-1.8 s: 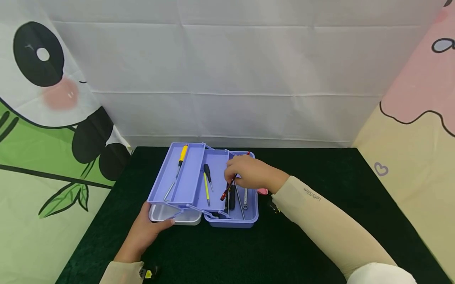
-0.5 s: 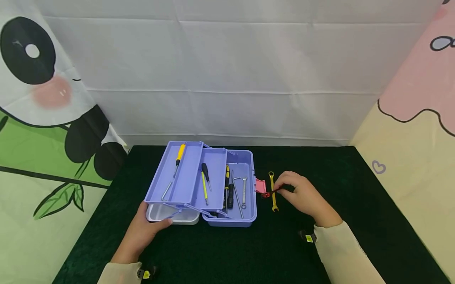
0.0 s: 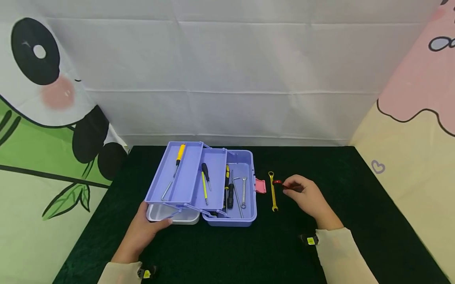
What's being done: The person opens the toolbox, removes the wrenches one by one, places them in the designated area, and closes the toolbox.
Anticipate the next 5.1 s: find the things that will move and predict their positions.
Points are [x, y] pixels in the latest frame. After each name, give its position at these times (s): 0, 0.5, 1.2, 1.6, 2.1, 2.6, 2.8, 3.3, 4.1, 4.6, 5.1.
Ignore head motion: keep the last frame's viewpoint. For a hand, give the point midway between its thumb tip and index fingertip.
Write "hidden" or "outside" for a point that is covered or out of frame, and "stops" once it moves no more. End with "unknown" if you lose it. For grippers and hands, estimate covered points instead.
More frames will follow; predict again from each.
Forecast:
right hand: [277, 187] [283, 183] [282, 183] [281, 185] [282, 185] [282, 183] [283, 182] [283, 177] [232, 171] [225, 183] [230, 192]

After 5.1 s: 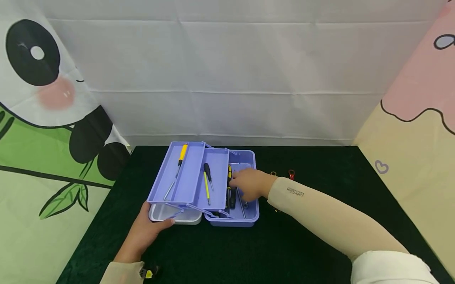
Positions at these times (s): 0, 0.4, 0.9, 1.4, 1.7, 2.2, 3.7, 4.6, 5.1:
small silver wrench: hidden hidden hidden hidden [248, 203] [243, 205] [267, 181] [310, 181] [306, 184]
right hand: [231, 194] [235, 196] [232, 192] [235, 193] [235, 194] [235, 197] [260, 182] [302, 175] [297, 178]

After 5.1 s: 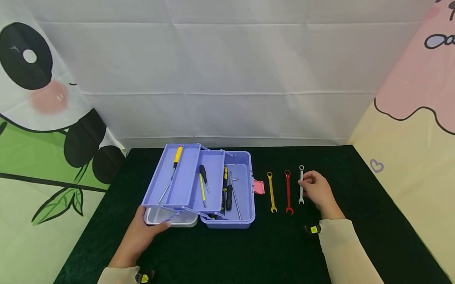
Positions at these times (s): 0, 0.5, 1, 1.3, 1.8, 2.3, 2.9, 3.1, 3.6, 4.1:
right hand: [293, 179] [291, 184] [291, 187] [291, 188] [289, 184] [268, 194] [247, 204] [243, 204] stops

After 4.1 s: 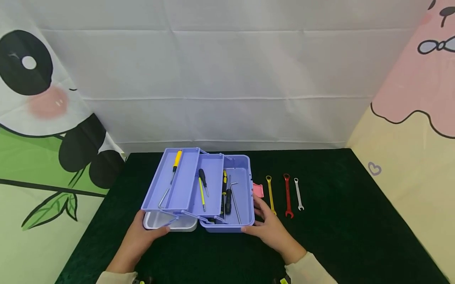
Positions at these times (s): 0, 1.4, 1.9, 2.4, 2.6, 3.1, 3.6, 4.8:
purple toolbox with white lid: [203, 192] [203, 189] [204, 187] [206, 185] [207, 186] [210, 186] [214, 187] [224, 186]
left hand: [154, 213] [155, 202] [157, 198] [166, 196] [168, 197] [176, 196] [190, 197] [234, 212]

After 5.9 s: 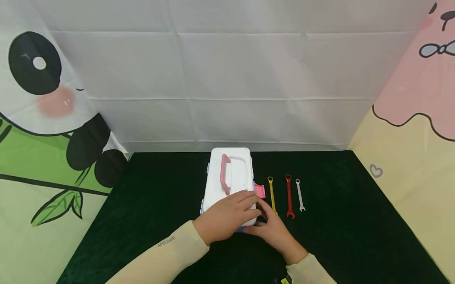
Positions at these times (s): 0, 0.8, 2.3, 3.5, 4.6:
left hand: [244, 221] [226, 212] [204, 196] stops
right hand: [242, 208] [242, 208] [265, 195] [259, 177] [248, 177]

